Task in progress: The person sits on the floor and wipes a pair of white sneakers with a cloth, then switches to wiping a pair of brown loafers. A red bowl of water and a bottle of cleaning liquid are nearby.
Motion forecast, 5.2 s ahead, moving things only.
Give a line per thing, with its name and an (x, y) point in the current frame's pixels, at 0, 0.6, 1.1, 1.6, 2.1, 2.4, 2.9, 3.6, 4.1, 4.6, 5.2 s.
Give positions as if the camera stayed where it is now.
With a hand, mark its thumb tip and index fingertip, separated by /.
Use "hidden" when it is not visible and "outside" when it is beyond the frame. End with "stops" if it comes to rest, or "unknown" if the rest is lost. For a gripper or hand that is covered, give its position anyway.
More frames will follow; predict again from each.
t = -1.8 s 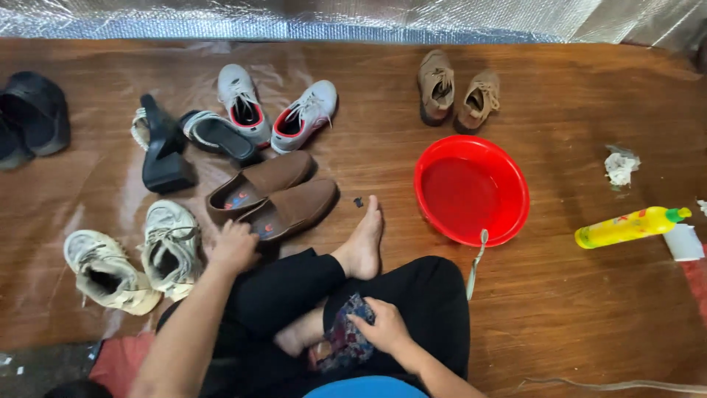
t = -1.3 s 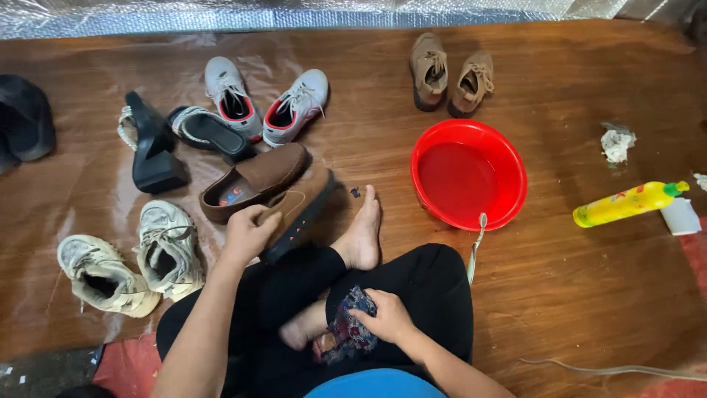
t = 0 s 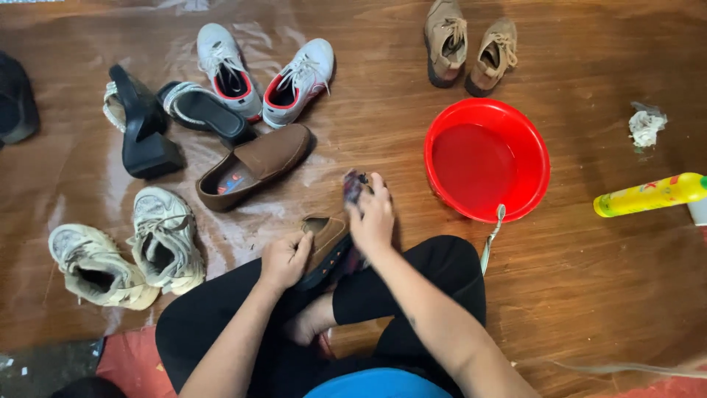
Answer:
brown leather loafer: (323, 245) (326, 239) (342, 219) (335, 237) (339, 222) (338, 224) (324, 218) (328, 216) (335, 217) (327, 213) (340, 223)
dark checkered cloth: (353, 199) (356, 223) (339, 213) (369, 189) (365, 204) (361, 203) (383, 243) (357, 261) (387, 229) (383, 225) (407, 206)
left hand: (309, 233)/(305, 251) (305, 232)/(302, 252) (303, 231)/(300, 249) (319, 247)/(308, 254) (352, 277)/(317, 247) (350, 277)/(319, 246) (311, 232)/(269, 201) (320, 233)/(299, 221) (334, 250)/(307, 226) (311, 207)/(298, 209) (333, 263)/(330, 224)
right hand: (347, 205)/(355, 200) (352, 189)/(359, 188) (328, 238)/(332, 226) (358, 202)/(363, 204) (360, 195)/(366, 178) (351, 220)/(358, 214) (410, 215)/(403, 212) (360, 274)/(367, 237) (388, 223)/(417, 211) (394, 226)/(413, 212) (419, 199)/(434, 187)

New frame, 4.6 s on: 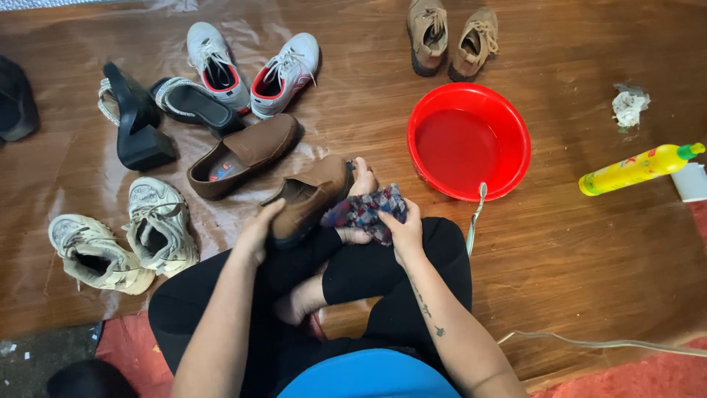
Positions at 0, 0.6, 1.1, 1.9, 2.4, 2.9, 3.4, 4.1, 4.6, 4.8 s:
brown leather loafer: (310, 199) (323, 207) (309, 220) (312, 208) (327, 194) (318, 209) (324, 200) (317, 203) stops
dark checkered cloth: (368, 211) (390, 192) (325, 176) (312, 178) (314, 213) (335, 156) (322, 205) (339, 169) (336, 187) (337, 169)
left hand: (294, 192)/(284, 197) (318, 246)/(312, 207) (322, 252)/(295, 222) (320, 254)/(283, 217) (324, 256)/(291, 219) stops
right hand: (377, 211)/(397, 198) (400, 184)/(415, 172) (316, 191)/(321, 169) (315, 185)/(319, 178) (317, 226)/(317, 213) (336, 159)/(337, 151) (331, 218)/(324, 204) (336, 172)/(341, 165) (335, 183)/(333, 174) (332, 160)/(337, 152)

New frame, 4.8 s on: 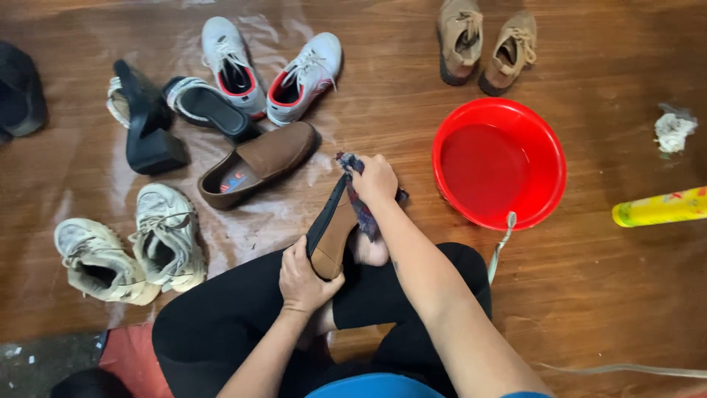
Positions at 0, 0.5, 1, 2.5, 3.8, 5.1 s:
brown leather loafer: (333, 224) (348, 214) (338, 216) (332, 222) (320, 196) (342, 200)
dark checkered cloth: (355, 182) (334, 236) (326, 219) (341, 184) (346, 256) (340, 257)
left hand: (338, 274)/(303, 236) (340, 272)/(308, 237) (339, 273)/(302, 234) (341, 270)/(301, 236) (283, 201)/(287, 211) (314, 219)/(301, 224)
right hand: (350, 173)/(356, 165) (335, 249)/(341, 240) (319, 226)/(340, 195) (347, 192)/(348, 181) (352, 264)/(351, 250) (336, 267)/(341, 256)

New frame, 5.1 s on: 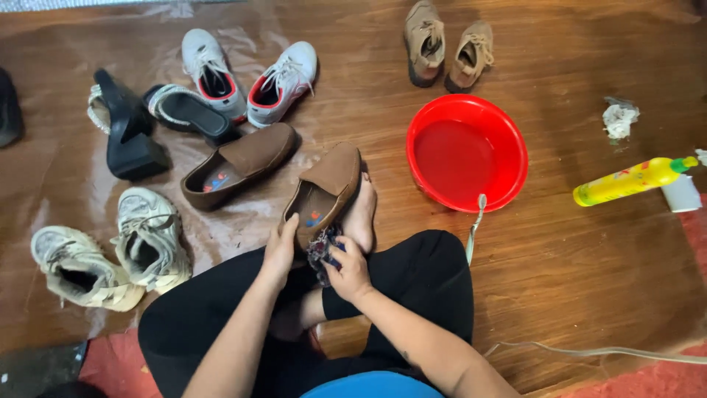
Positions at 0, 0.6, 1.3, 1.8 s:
brown leather loafer: (324, 193) (328, 190) (346, 193) (299, 222)
dark checkered cloth: (325, 250) (323, 252) (301, 196) (291, 198)
left hand: (297, 211)/(285, 220) (311, 237)/(298, 233) (279, 182)/(290, 163) (291, 234)/(271, 204)
right hand: (321, 260)/(325, 249) (321, 273)/(326, 249) (285, 231)/(290, 191) (275, 168)/(283, 168)

